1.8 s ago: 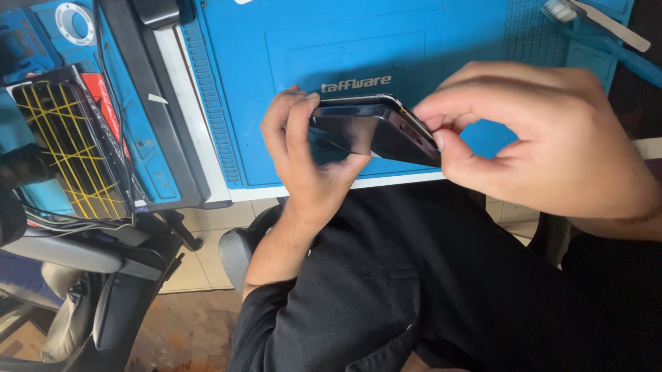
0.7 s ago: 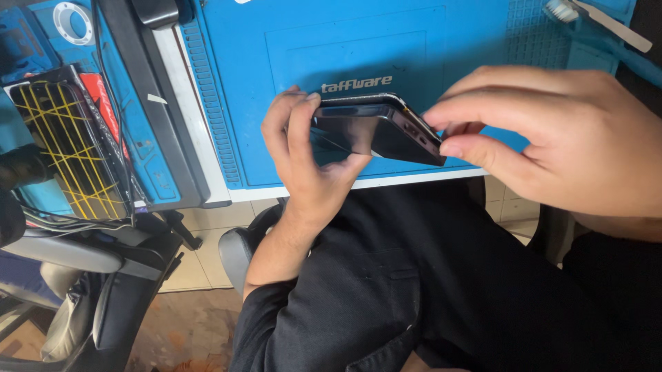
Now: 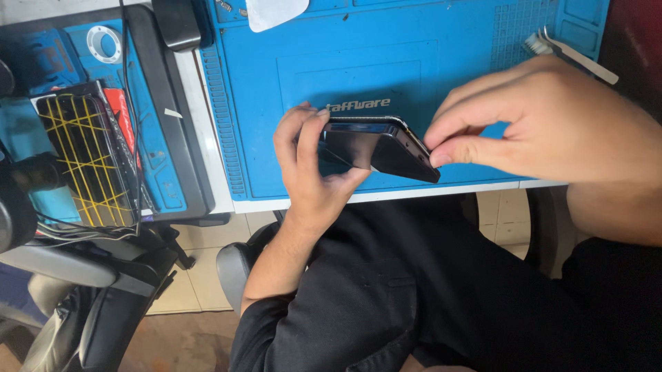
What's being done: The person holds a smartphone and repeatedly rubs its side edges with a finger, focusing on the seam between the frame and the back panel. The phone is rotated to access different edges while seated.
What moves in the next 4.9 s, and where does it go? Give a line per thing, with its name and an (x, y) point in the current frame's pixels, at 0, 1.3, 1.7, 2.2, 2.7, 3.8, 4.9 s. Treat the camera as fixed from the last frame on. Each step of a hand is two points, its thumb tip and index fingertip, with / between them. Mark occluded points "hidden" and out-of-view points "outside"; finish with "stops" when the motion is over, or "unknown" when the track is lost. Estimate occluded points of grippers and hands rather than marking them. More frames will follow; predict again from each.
dark smartphone: (374, 148) (368, 142) stops
left hand: (361, 150)/(324, 114) (360, 138)/(317, 107) (363, 136)/(313, 109) (360, 133)/(310, 109) (358, 131)/(310, 109) stops
right hand: (439, 159)/(432, 149) (456, 124)/(450, 102) (424, 130)/(417, 117) (425, 133)/(413, 119) (423, 130)/(415, 116) (426, 131)/(417, 119) (434, 141)/(410, 124)

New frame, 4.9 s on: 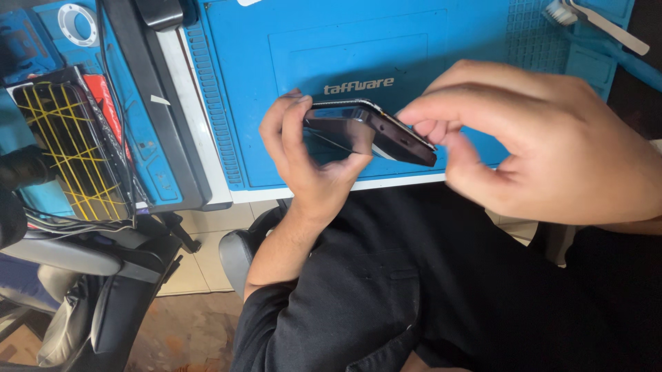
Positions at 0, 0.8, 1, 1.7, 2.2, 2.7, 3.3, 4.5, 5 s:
left hand: (355, 123)/(306, 99) (363, 125)/(309, 100) (364, 125)/(310, 101) (362, 125)/(307, 101) (355, 124)/(307, 103) (357, 125)/(309, 105) (361, 126)/(310, 107) (356, 122)/(312, 108) (372, 151)/(310, 106)
right hand: (440, 135)/(414, 117) (428, 127)/(417, 108) (433, 137)/(416, 109) (428, 129)/(417, 107) (435, 143)/(411, 113) (425, 140)/(411, 117) (437, 143)/(416, 118) (449, 139)/(423, 123) (472, 98)/(440, 77)

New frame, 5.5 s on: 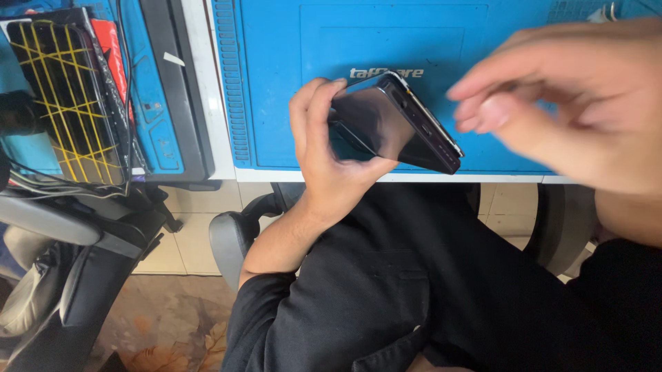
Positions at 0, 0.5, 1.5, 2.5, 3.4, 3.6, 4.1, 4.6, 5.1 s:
left hand: (396, 148)/(338, 84) (383, 133)/(330, 81) (387, 133)/(333, 81) (387, 132)/(333, 85) (382, 123)/(335, 85) stops
right hand: (488, 107)/(468, 93) (453, 117)/(451, 95) (461, 118)/(455, 89) (468, 123)/(451, 99) (471, 128)/(450, 107) (468, 120)/(453, 104) (468, 128)/(450, 104) (476, 132)/(452, 106) (471, 128)/(456, 106)

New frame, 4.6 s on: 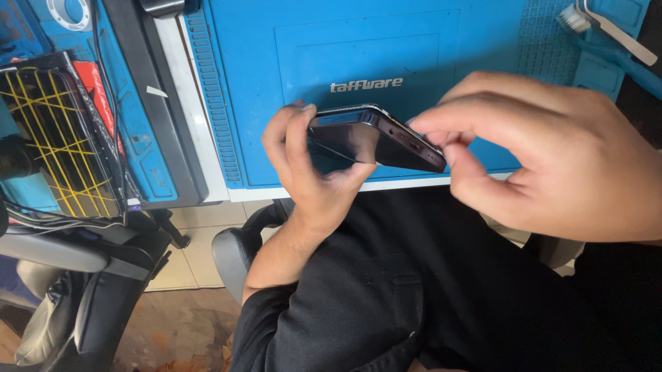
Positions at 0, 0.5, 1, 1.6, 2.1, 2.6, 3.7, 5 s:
right hand: (450, 151)/(423, 127) (444, 147)/(427, 128) (441, 146)/(427, 129) (443, 148)/(427, 132) (447, 155)/(422, 131) (442, 144)/(426, 128) (439, 151)/(422, 130) (440, 161)/(415, 135)

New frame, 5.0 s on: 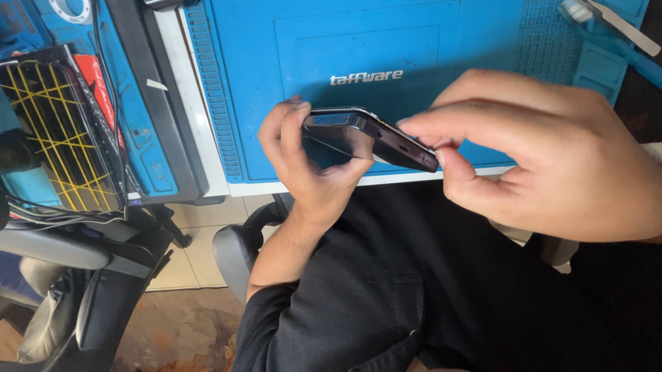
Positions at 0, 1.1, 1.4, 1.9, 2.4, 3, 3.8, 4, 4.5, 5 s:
dark smartphone: (365, 136) (363, 137) (364, 137) (369, 139) (369, 137) (364, 138) (349, 123) (352, 121) (361, 124) (354, 120)
left hand: (355, 131)/(304, 106) (351, 130)/(302, 109) (349, 130)/(303, 110) (353, 124)/(306, 112) (356, 125)/(305, 112) (351, 130)/(300, 109) (379, 152)/(297, 102) (381, 155)/(298, 101) (362, 139)/(294, 99) (360, 137)/(287, 101)
right hand: (440, 154)/(415, 128) (434, 149)/(420, 132) (436, 149)/(423, 128) (442, 153)/(429, 135) (444, 153)/(429, 129) (441, 148)/(417, 131) (473, 83)/(453, 89) (459, 111)/(452, 87) (429, 119)/(418, 108) (432, 127)/(410, 110)

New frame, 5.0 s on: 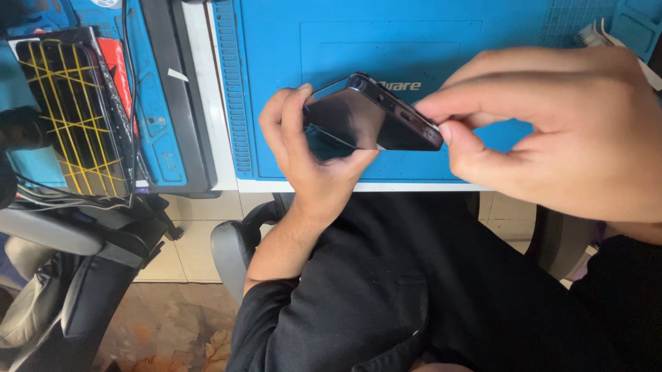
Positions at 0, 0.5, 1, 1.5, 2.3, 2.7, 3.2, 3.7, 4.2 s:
left hand: (369, 135)/(306, 90) (364, 129)/(307, 90) stops
right hand: (449, 122)/(430, 104) (439, 120)/(432, 105) (444, 122)/(431, 109) (448, 130)/(432, 114) (437, 125)/(433, 113) (448, 133)/(433, 115) (440, 127)/(436, 118) (451, 132)/(429, 114) (445, 128)/(429, 113)

